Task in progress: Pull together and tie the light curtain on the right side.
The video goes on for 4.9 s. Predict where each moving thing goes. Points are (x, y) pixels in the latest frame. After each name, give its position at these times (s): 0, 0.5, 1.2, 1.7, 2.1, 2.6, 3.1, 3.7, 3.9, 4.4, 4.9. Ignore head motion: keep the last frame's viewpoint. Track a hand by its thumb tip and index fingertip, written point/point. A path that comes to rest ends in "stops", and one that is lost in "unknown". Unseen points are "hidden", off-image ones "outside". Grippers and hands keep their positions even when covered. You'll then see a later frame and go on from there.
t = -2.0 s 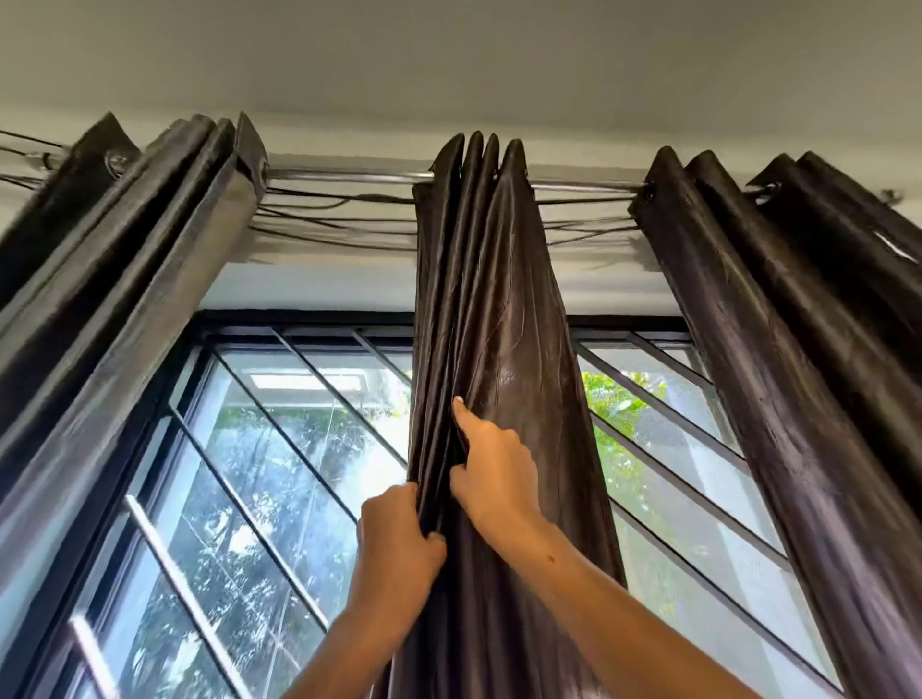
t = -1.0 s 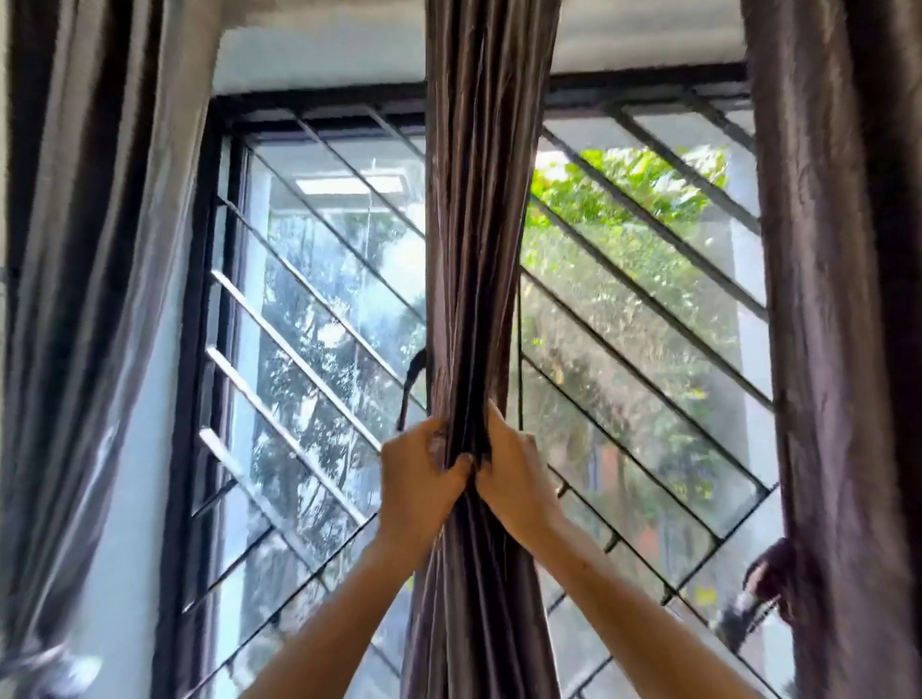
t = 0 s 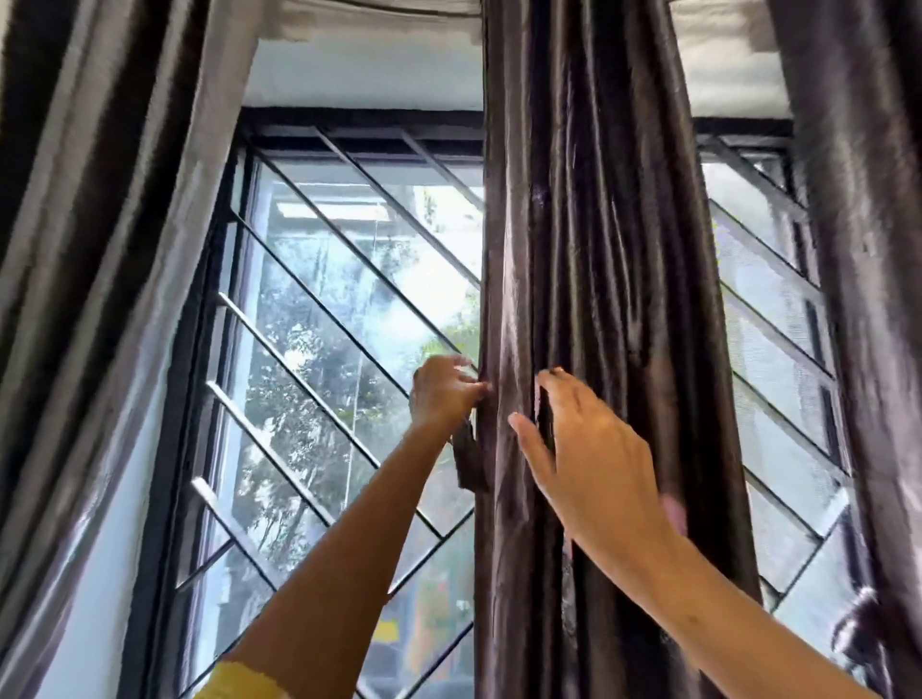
dark brown curtain: (605, 339) (561, 340) (539, 330) (561, 332) (560, 333) (558, 331) (562, 339) (573, 332) stops
dark fabric curtain tie: (467, 455) (375, 445) (330, 442) (364, 441) (347, 434) (374, 454) (388, 451) (404, 451) (402, 454) stops
left hand: (492, 385)/(471, 368) (415, 372)/(395, 370) (380, 373)/(365, 359) (411, 365)/(395, 363) (400, 370)/(387, 363) (399, 367)/(392, 361) (419, 364)/(410, 364) (439, 364)/(431, 371) (445, 374)/(432, 371) stops
right hand: (518, 413)/(540, 361) (471, 402)/(495, 335) (432, 388)/(434, 352) (419, 389)/(447, 350) (444, 389)/(507, 359) (416, 402)/(416, 349) (414, 409)/(413, 369) (446, 410)/(448, 343) (432, 409)/(420, 375) (471, 412)/(462, 362) (482, 388)/(542, 351)

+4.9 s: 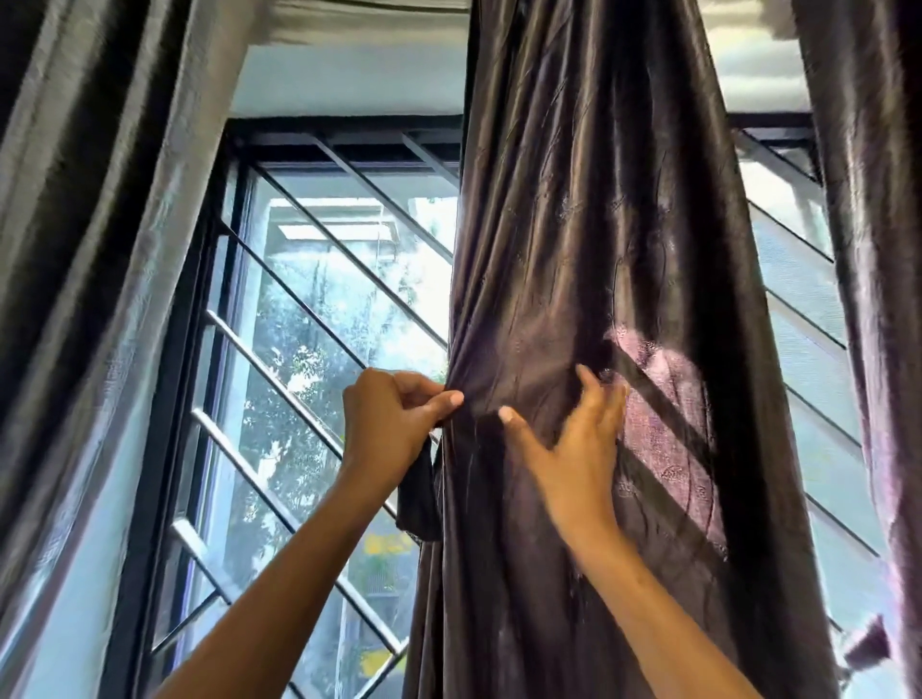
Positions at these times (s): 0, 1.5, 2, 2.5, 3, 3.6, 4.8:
dark brown curtain: (612, 346) (594, 342) (566, 348) (586, 351) (545, 346) (546, 348) (527, 334)
dark fabric curtain tie: (418, 499) (459, 511) (463, 515) (481, 521) (476, 523) (482, 520) (453, 520)
left hand: (462, 395)/(453, 395) (494, 387)/(490, 398) (497, 396)/(483, 397) (517, 392)/(506, 411) (505, 400)/(500, 403) (514, 394)/(507, 397) (521, 411)/(494, 416)
right hand: (504, 410)/(571, 365) (490, 441)/(474, 404) (523, 415)/(560, 391) (496, 451)/(490, 427) (558, 412)/(563, 397) (550, 418)/(578, 382) (539, 439)/(552, 401)

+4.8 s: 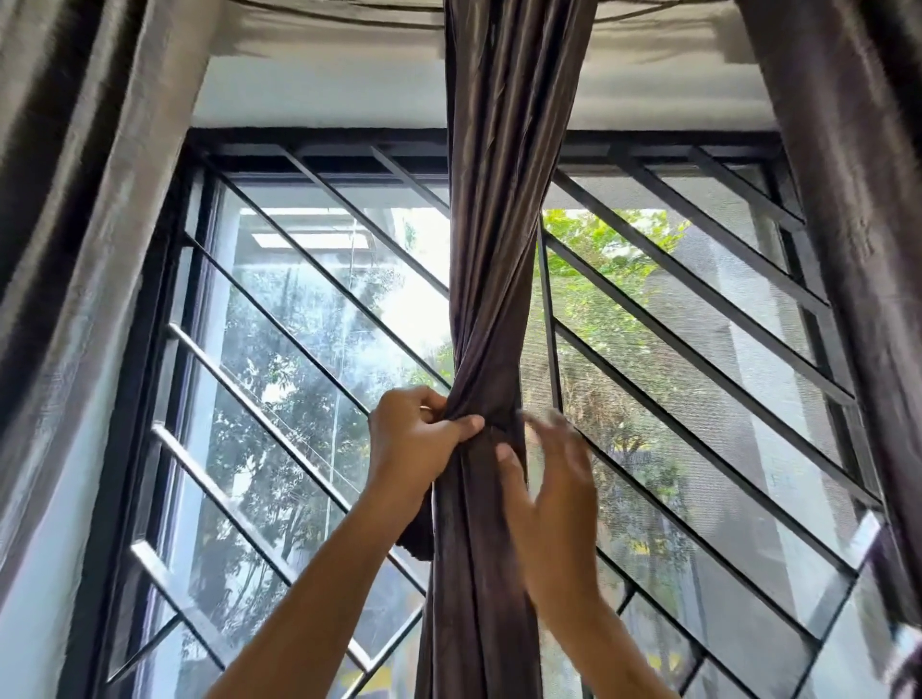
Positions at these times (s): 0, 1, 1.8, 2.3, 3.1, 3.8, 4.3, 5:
dark brown curtain: (490, 346) (481, 360) (473, 356) (475, 354) (494, 322) (509, 344) (493, 341) (495, 313)
dark fabric curtain tie: (416, 533) hidden hidden (501, 519) (449, 418) (446, 502) (503, 420) (497, 394)
left hand: (485, 422)/(457, 428) (469, 420)/(451, 420) (473, 420)/(450, 424) (473, 424)/(446, 428) (492, 430)/(474, 418) (478, 418)/(476, 431) (458, 396)/(459, 399) (486, 365)/(481, 366)
right hand: (502, 449)/(516, 412) (528, 462)/(537, 436) (517, 468)/(507, 449) (482, 483)/(486, 459) (470, 396)/(450, 381) (470, 513)/(452, 456) (520, 427)/(516, 408) (511, 405)/(499, 379)

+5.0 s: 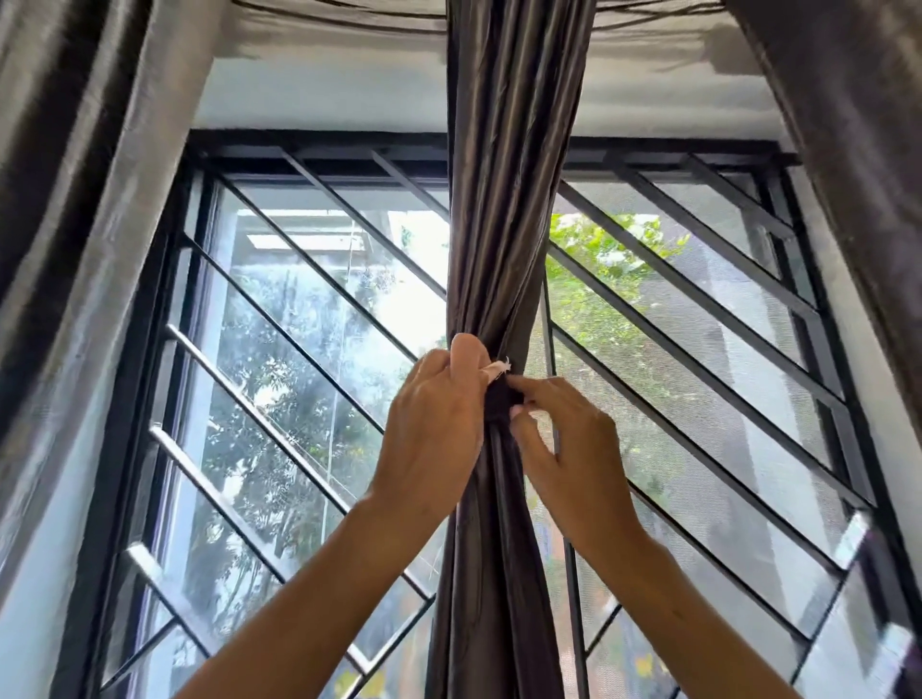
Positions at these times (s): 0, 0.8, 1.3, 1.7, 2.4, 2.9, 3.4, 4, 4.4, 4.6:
dark brown curtain: (497, 317) (510, 335) (506, 344) (494, 366) (530, 346) (645, 69) stops
dark brown curtain: (853, 144) (853, 144) (853, 144) (853, 144) (853, 144) (853, 144) (853, 144) outside outside outside
dark fabric curtain tie: (500, 396) (509, 421) (493, 421) (490, 442) (581, 500) (520, 438) stops
left hand: (489, 368)/(484, 369) (494, 385)/(489, 388) (467, 384)/(465, 387) (450, 387)/(445, 395) (550, 411)/(555, 402) outside/(915, 372) outside/(883, 280) outside/(893, 213) (862, 220)/(847, 227) (842, 226)/(841, 237)
right hand: (512, 408)/(500, 382) (509, 453)/(512, 415) (506, 438)/(518, 446) (507, 500)/(524, 503) (571, 501)/(576, 493) outside outside outside/(918, 266) outside outside

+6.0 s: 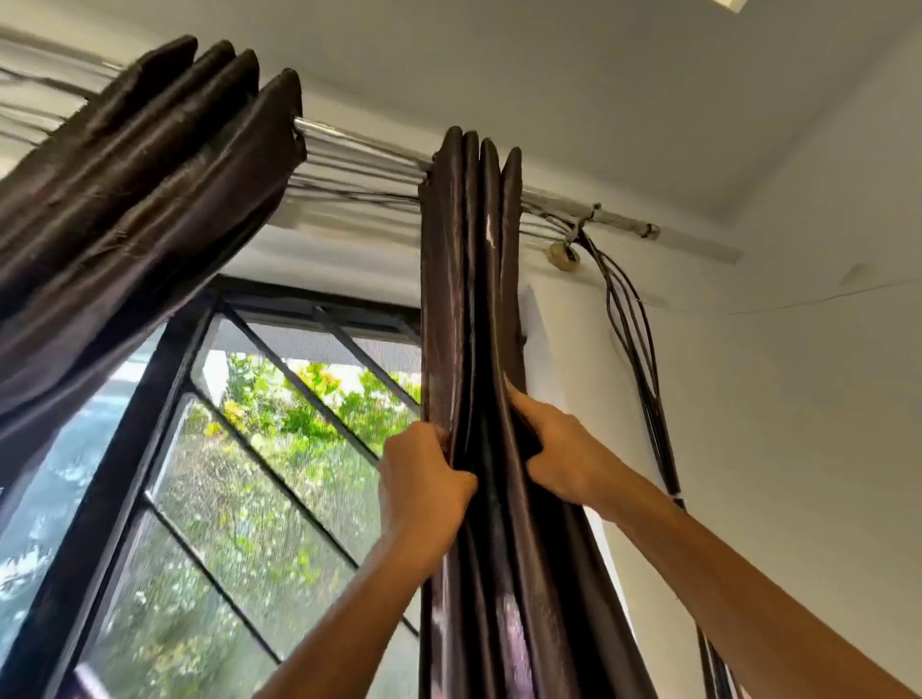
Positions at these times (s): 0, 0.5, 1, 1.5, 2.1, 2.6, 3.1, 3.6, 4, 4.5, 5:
dark brown curtain: (490, 418) outside outside outside outside outside outside outside outside outside outside
left hand: (463, 477)/(454, 473) outside outside outside outside outside outside outside outside outside outside
right hand: (509, 458)/(494, 371) outside outside outside outside outside outside outside outside outside outside

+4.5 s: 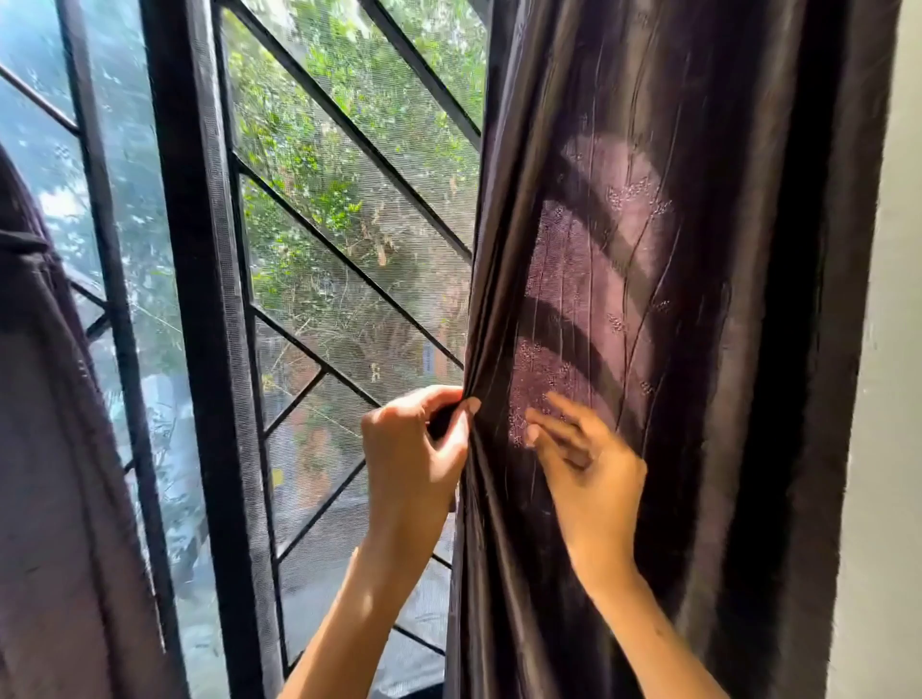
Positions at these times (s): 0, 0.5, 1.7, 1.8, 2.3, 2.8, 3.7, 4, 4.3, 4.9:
dark brown curtain: (663, 346) (658, 345) (679, 342) (667, 339) (688, 342) (658, 342) (626, 345) (577, 339) (580, 343) (567, 341)
left hand: (476, 399)/(475, 393) (458, 401)/(460, 389) (485, 405)/(479, 399) (490, 406)/(484, 400) (509, 400)/(503, 407) (515, 399)/(508, 410) (487, 395)/(484, 399) (501, 399)/(496, 400) (514, 401)/(503, 400) (515, 402)/(513, 405)
right hand: (534, 431)/(558, 387) (520, 449)/(515, 398) (547, 406)/(570, 373) (538, 433)/(529, 402) (515, 439)/(514, 386) (522, 444)/(516, 398) (540, 393)/(632, 347) (525, 435)/(530, 361) (501, 456)/(492, 389) (542, 454)/(529, 380)

